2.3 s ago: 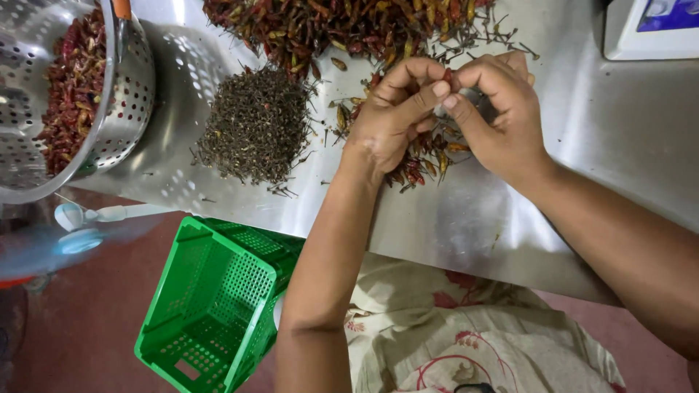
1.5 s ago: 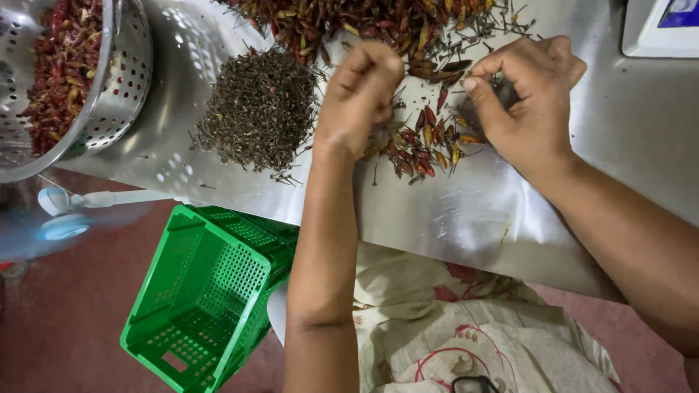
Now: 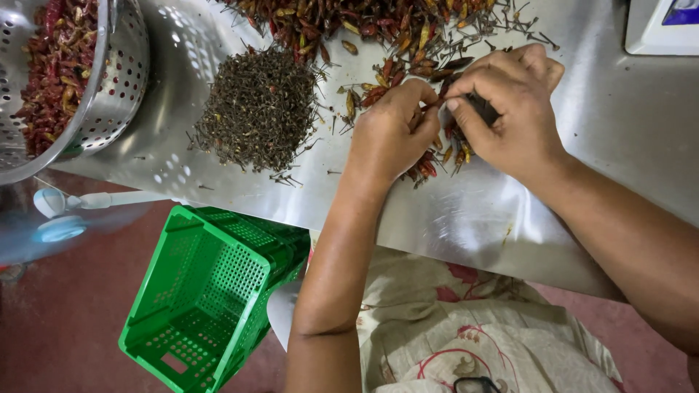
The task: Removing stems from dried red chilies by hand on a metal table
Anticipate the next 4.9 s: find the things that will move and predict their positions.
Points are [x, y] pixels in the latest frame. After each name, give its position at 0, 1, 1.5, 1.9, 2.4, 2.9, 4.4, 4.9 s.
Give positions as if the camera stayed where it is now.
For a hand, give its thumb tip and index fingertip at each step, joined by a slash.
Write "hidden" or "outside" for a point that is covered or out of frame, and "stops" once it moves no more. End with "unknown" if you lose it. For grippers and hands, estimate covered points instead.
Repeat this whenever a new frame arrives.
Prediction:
dark dried chili: hidden hidden hidden hidden [462, 93] [449, 90] [455, 80] [455, 77]
left hand: [432, 113]/[432, 104] [437, 89]/[434, 90] [449, 94]/[441, 85] [452, 98]/[447, 90] [435, 63]/[434, 67] [420, 61]/[427, 60] [451, 83]/[447, 86] [449, 79]/[447, 83]
right hand: [450, 97]/[451, 97] [476, 74]/[464, 60] [457, 86]/[460, 82] [466, 75]/[469, 85] [499, 48]/[500, 50] [466, 88]/[464, 82] [459, 76]/[457, 74] [456, 81]/[459, 77]

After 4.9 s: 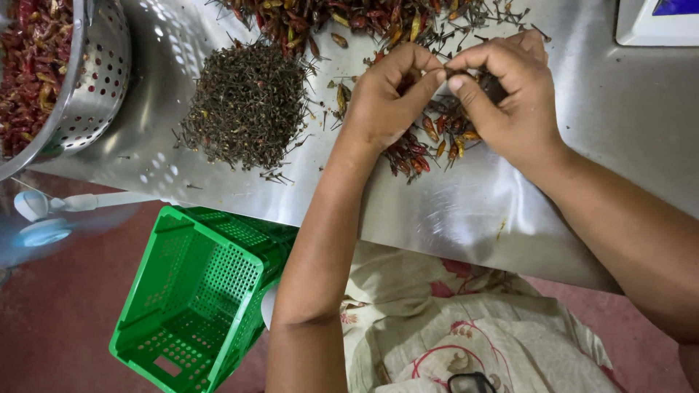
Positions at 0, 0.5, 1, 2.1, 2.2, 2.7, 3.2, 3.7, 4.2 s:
left hand: [442, 74]/[440, 78] [448, 74]/[448, 75] [457, 84]/[443, 89] [382, 31]/[401, 49] [394, 37]/[408, 54] [441, 72]/[436, 85] [446, 80]/[441, 91] [445, 81]/[436, 95] [445, 90]/[434, 100]
right hand: [450, 76]/[452, 72] [456, 72]/[455, 65] [460, 64]/[459, 64] [468, 86]/[468, 79] [463, 81]/[462, 78] [448, 88]/[466, 62] [456, 79]/[459, 87] [464, 70]/[466, 77] [475, 83]/[487, 101]

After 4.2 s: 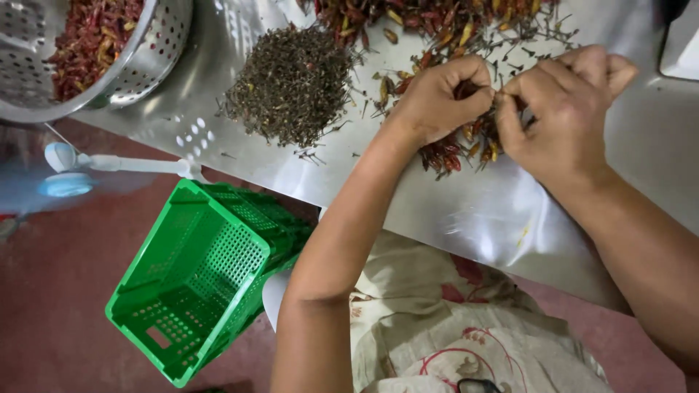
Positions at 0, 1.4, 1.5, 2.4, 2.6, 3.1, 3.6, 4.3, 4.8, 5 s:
handful of red and orange chilies: hidden [424, 68] [429, 65] [496, 54] [496, 60] [495, 64] [498, 65] [506, 57] [501, 66] [501, 67]
left hand: [485, 93]/[474, 101] [434, 78]/[414, 48] [435, 74]/[423, 53] [496, 63]/[506, 39] [496, 71]/[506, 47] [495, 72]/[503, 48] [503, 82]/[513, 58] [476, 71]/[488, 60] [498, 74]/[506, 62] [502, 76]/[511, 59]
right hand: [516, 91]/[524, 110] [514, 78]/[512, 85] [514, 80]/[511, 87] [511, 76]/[530, 44] [508, 75]/[521, 53] [504, 73]/[518, 60] [514, 68]/[521, 65] [525, 63]/[530, 64] [520, 75]/[523, 76] [517, 79]/[519, 82]

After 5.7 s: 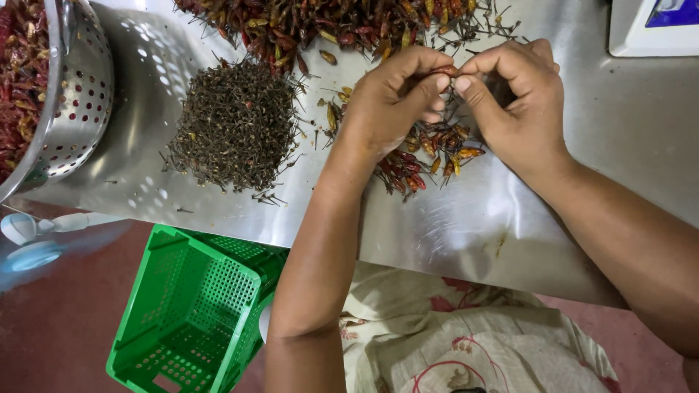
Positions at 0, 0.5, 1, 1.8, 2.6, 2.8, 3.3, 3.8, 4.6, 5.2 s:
handful of red and orange chilies: [443, 72] [446, 81] [448, 89] [438, 70] hidden hidden hidden hidden hidden hidden
left hand: [445, 81]/[453, 71] [447, 73]/[457, 74] [446, 91]/[452, 87] [443, 81]/[445, 61] [233, 82]/[245, 69] outside [340, 124]/[345, 107] [345, 132]/[360, 111] [431, 87]/[441, 79] [410, 47]/[423, 54]
right hand: [458, 73]/[467, 83] [459, 77]/[467, 83] [457, 82]/[458, 92] [453, 84]/[465, 88] [463, 83]/[468, 59] [458, 82]/[461, 60] [463, 80]/[462, 69] [460, 83]/[457, 74] [474, 71]/[465, 72] [460, 75]/[465, 78]

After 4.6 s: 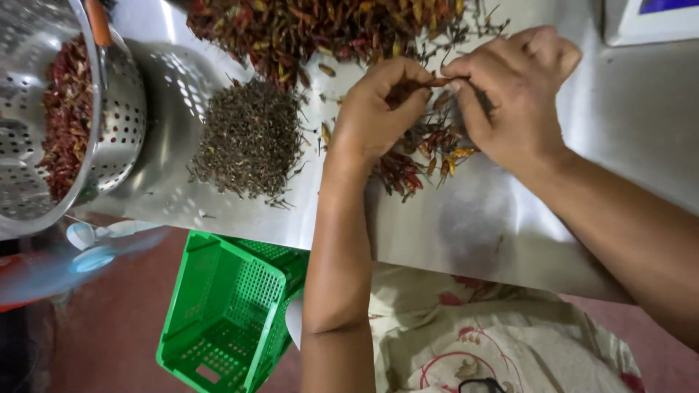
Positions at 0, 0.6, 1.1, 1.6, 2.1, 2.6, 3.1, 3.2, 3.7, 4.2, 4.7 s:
left hand: [419, 94]/[426, 86] [390, 62]/[406, 66] [438, 93]/[438, 90] [404, 80]/[403, 70] [417, 117]/[412, 117] [312, 60]/[333, 70] [406, 94]/[397, 94] [406, 94]/[399, 98] [429, 83]/[433, 83] [429, 79]/[437, 76] [438, 98]/[418, 115]
right hand: [456, 77]/[447, 79] [444, 82]/[448, 84] [439, 89]/[445, 97] [449, 72]/[454, 77] [443, 104]/[435, 100] [432, 103]/[427, 106] [456, 68]/[448, 75] [454, 69]/[447, 76] [438, 97]/[441, 81] [437, 86]/[445, 90] [460, 82]/[456, 73]

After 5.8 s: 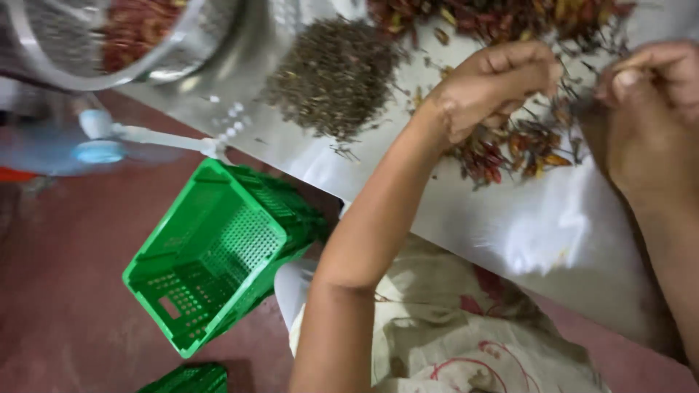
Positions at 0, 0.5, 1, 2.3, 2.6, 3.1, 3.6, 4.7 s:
small bunch of dried red chilies: [481, 159] [481, 159] [492, 157] [554, 82] [553, 88] [554, 86] [558, 85] [553, 98]
plump dried red chili: hidden hidden hidden [578, 57] [584, 63] [603, 59] [611, 47] [602, 56]
left hand: [548, 72]/[548, 84] outside [489, 181]/[515, 166] [509, 1]/[600, 31] [520, 7]/[603, 40] [520, 5]/[601, 40] [545, 7]/[600, 39] [549, 19]/[602, 36]
right hand: [620, 82]/[627, 75] [620, 72]/[629, 62] [607, 75]/[611, 66] [631, 58]/[633, 50] [592, 76]/[597, 65] [634, 62]/[626, 71] [640, 56]/[636, 44] [623, 67]/[626, 70]

